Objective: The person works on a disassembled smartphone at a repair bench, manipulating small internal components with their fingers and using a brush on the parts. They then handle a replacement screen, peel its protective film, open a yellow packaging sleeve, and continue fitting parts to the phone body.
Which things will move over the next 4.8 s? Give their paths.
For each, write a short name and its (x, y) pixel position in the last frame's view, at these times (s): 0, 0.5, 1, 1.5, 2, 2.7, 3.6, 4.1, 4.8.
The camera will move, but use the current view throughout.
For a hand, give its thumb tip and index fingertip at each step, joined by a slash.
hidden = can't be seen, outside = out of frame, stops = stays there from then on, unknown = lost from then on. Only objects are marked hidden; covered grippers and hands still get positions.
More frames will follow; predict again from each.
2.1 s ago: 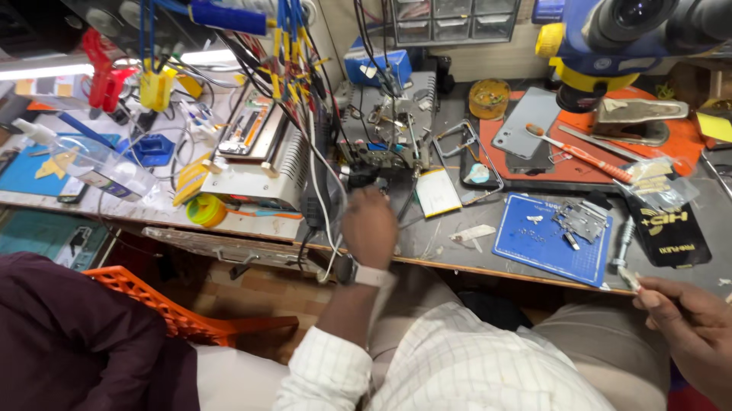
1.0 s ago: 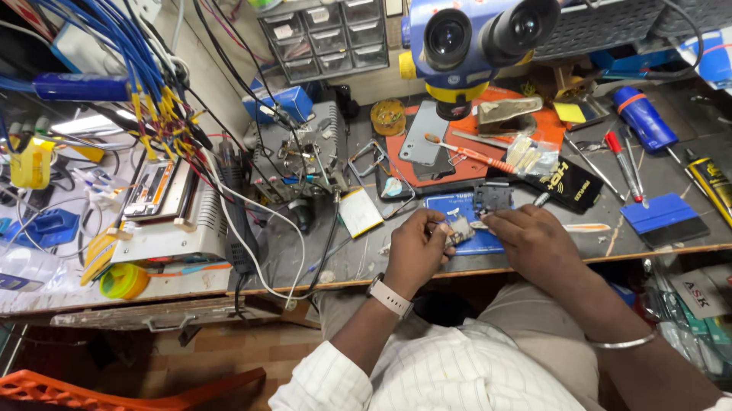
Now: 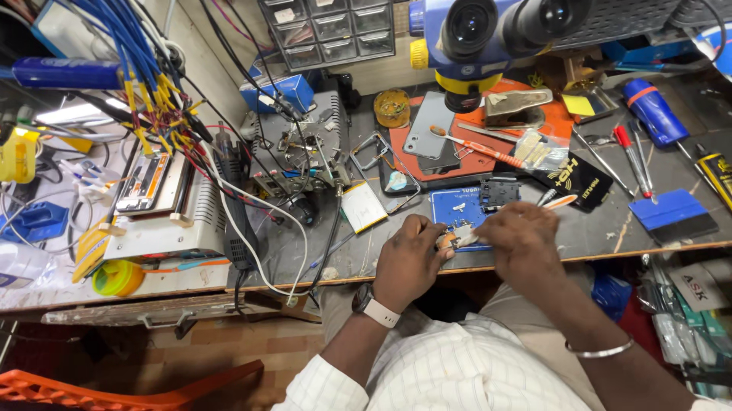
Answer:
small phone circuit board: (457, 237) (460, 232) (457, 229) (444, 234) (453, 233) (460, 229) (459, 226) (464, 221) (440, 210)
white and orange toothbrush: (520, 220) (526, 214) (515, 216) (496, 213) (495, 200) (526, 228) (513, 235) (536, 218) (504, 235)
left hand: (454, 254)/(444, 228) (455, 248)/(445, 222) (457, 245)/(446, 219) (454, 250)/(432, 193) (455, 253)/(429, 194) (452, 251)/(445, 221) (441, 247)/(442, 217) (463, 230)/(448, 225) (444, 220)/(435, 189)
right hand: (492, 236)/(477, 232) (499, 235)/(480, 229) (488, 233)/(474, 227) (469, 234)/(450, 225) (465, 227)/(452, 219) (491, 238)/(479, 234) (480, 248)/(466, 240) (531, 218)/(532, 209) (466, 222)/(458, 205)

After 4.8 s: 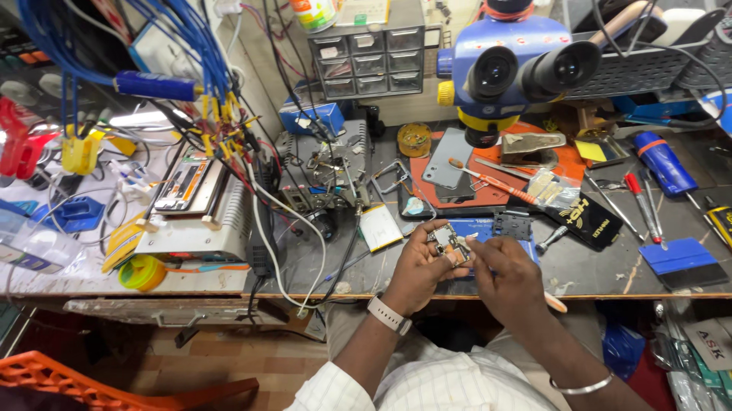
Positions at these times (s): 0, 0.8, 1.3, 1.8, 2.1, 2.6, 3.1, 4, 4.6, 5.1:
small phone circuit board: (451, 245) (458, 255) (456, 257) (450, 251) (444, 249) (436, 248) (437, 248) (443, 251) stops
white and orange toothbrush: (512, 274) (515, 262) (513, 267) (502, 274) (497, 273) (495, 281) (490, 268) (504, 288) (496, 291) (500, 294)
left hand: (454, 255)/(447, 223) (455, 265)/(457, 235) (456, 264)/(459, 238) (457, 266)/(458, 235) (454, 262)/(454, 232) (445, 260)/(438, 231) (452, 264)/(448, 234) (440, 265)/(439, 223) stops
right hand: (476, 257)/(468, 240) (468, 254)/(466, 240) (469, 255)/(468, 243) (464, 252)/(466, 240) (460, 252)/(462, 239) (457, 252)/(457, 239) (454, 252)/(454, 241) (465, 262)/(464, 248) (457, 271)/(456, 258) (462, 272)/(461, 260)

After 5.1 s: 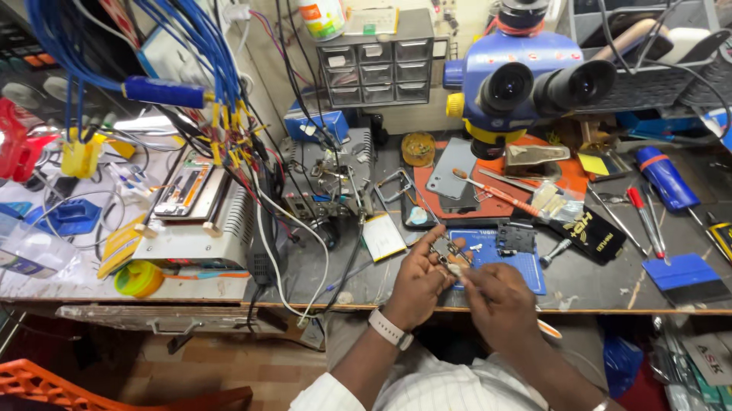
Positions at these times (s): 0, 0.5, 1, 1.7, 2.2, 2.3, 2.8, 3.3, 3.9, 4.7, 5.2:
small phone circuit board: (450, 253) (449, 254) (454, 262) (454, 266) (460, 271) (457, 270) (464, 278) (461, 276) (462, 271) stops
white and orange toothbrush: (506, 303) (503, 307) (514, 291) (511, 290) (480, 245) (483, 239) (517, 239) (500, 248) (512, 242) (520, 240) (524, 239)
left hand: (446, 273)/(443, 226) (443, 273)/(439, 228) (456, 274)/(456, 231) (459, 275)/(462, 244) (460, 283)/(469, 252) (453, 285)/(455, 249) (457, 275)/(471, 251) (462, 272)/(473, 248) (454, 270)/(466, 250) (455, 271)/(465, 252) (456, 294)/(470, 247)
right hand: (467, 280)/(466, 267) (468, 284)/(467, 271) (473, 266)/(473, 252) (470, 259)/(470, 246) (473, 245)/(475, 236) (481, 243)/(480, 233) (504, 272)/(485, 268) (496, 278)/(474, 281) (490, 276)/(470, 278) (490, 276)/(475, 274) (494, 274)/(481, 273)

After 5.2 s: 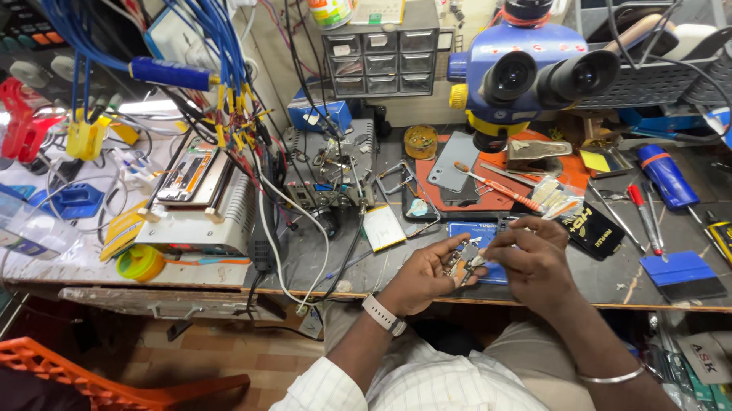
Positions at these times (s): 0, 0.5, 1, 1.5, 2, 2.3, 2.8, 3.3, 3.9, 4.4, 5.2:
white and orange toothbrush: (523, 232) (514, 231) (501, 238) (521, 246) (511, 248) (505, 249) (516, 245) (518, 243) (513, 231) (512, 237) (506, 243)
left hand: (454, 285)/(468, 239) (456, 292)/(478, 242) (457, 291)/(482, 243) (461, 285)/(476, 239) (455, 285)/(476, 239) (460, 284)/(477, 239) (458, 287)/(479, 242) (457, 286)/(481, 239) (465, 287)/(478, 243) (465, 289)/(482, 243) (471, 271)/(477, 234)
right hand: (492, 266)/(479, 264) (479, 271)/(469, 259) (472, 269)/(460, 263) (505, 273)/(484, 270) (498, 279)/(476, 277) (496, 277)/(475, 275) (506, 270)/(484, 271) (506, 269)/(486, 269) (484, 263)/(471, 257) (483, 268)/(470, 261) (507, 266)/(484, 261)

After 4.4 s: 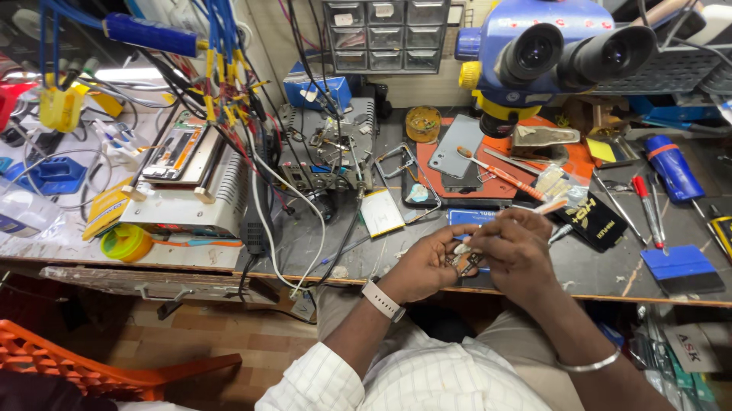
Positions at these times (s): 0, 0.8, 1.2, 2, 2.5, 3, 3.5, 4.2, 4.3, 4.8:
small phone circuit board: (464, 259) (462, 247) (467, 244) (469, 253) stops
white and orange toothbrush: (511, 226) (504, 232) (516, 220) (538, 231) (521, 234) (523, 229) (528, 231) (544, 221) (527, 228) (523, 227)
left hand: (461, 278)/(481, 231) (468, 259)/(475, 222) (466, 260)/(474, 219) (454, 275)/(474, 229) (458, 273)/(476, 229) stops
right hand: (480, 257)/(467, 250) (504, 255)/(481, 250) (504, 248)/(485, 244) (513, 261)/(491, 255) (498, 264)/(479, 263) (504, 256)/(482, 256) (507, 253)/(487, 257) (512, 246)/(492, 242) (506, 251)/(487, 248) (503, 251)/(481, 252)

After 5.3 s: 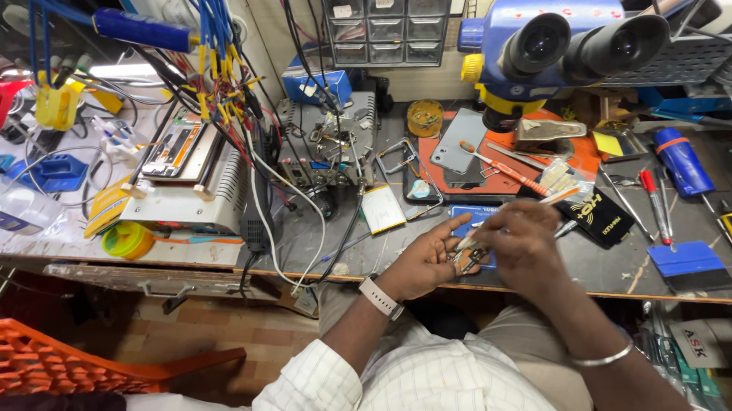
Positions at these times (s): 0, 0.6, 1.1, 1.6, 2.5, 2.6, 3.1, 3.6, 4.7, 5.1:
white and orange toothbrush: (517, 218) (509, 226) (513, 225) (571, 205) (512, 232) (515, 226) (506, 230) (509, 232) (517, 231) (534, 219)
left hand: (457, 272)/(472, 215) (458, 274)/(484, 226) (457, 276)/(470, 211) (459, 273)/(482, 228) (457, 262)/(475, 219) (457, 263)/(475, 217) (459, 265)/(478, 221) stops
right hand: (488, 243)/(474, 238) (486, 250)/(472, 248) (500, 253)/(478, 247) (519, 213)/(511, 211) (500, 258)/(478, 258) (501, 254)/(477, 253) (495, 263)/(473, 261) (496, 256)/(477, 258) (503, 259)/(481, 258) (504, 246)/(485, 242)

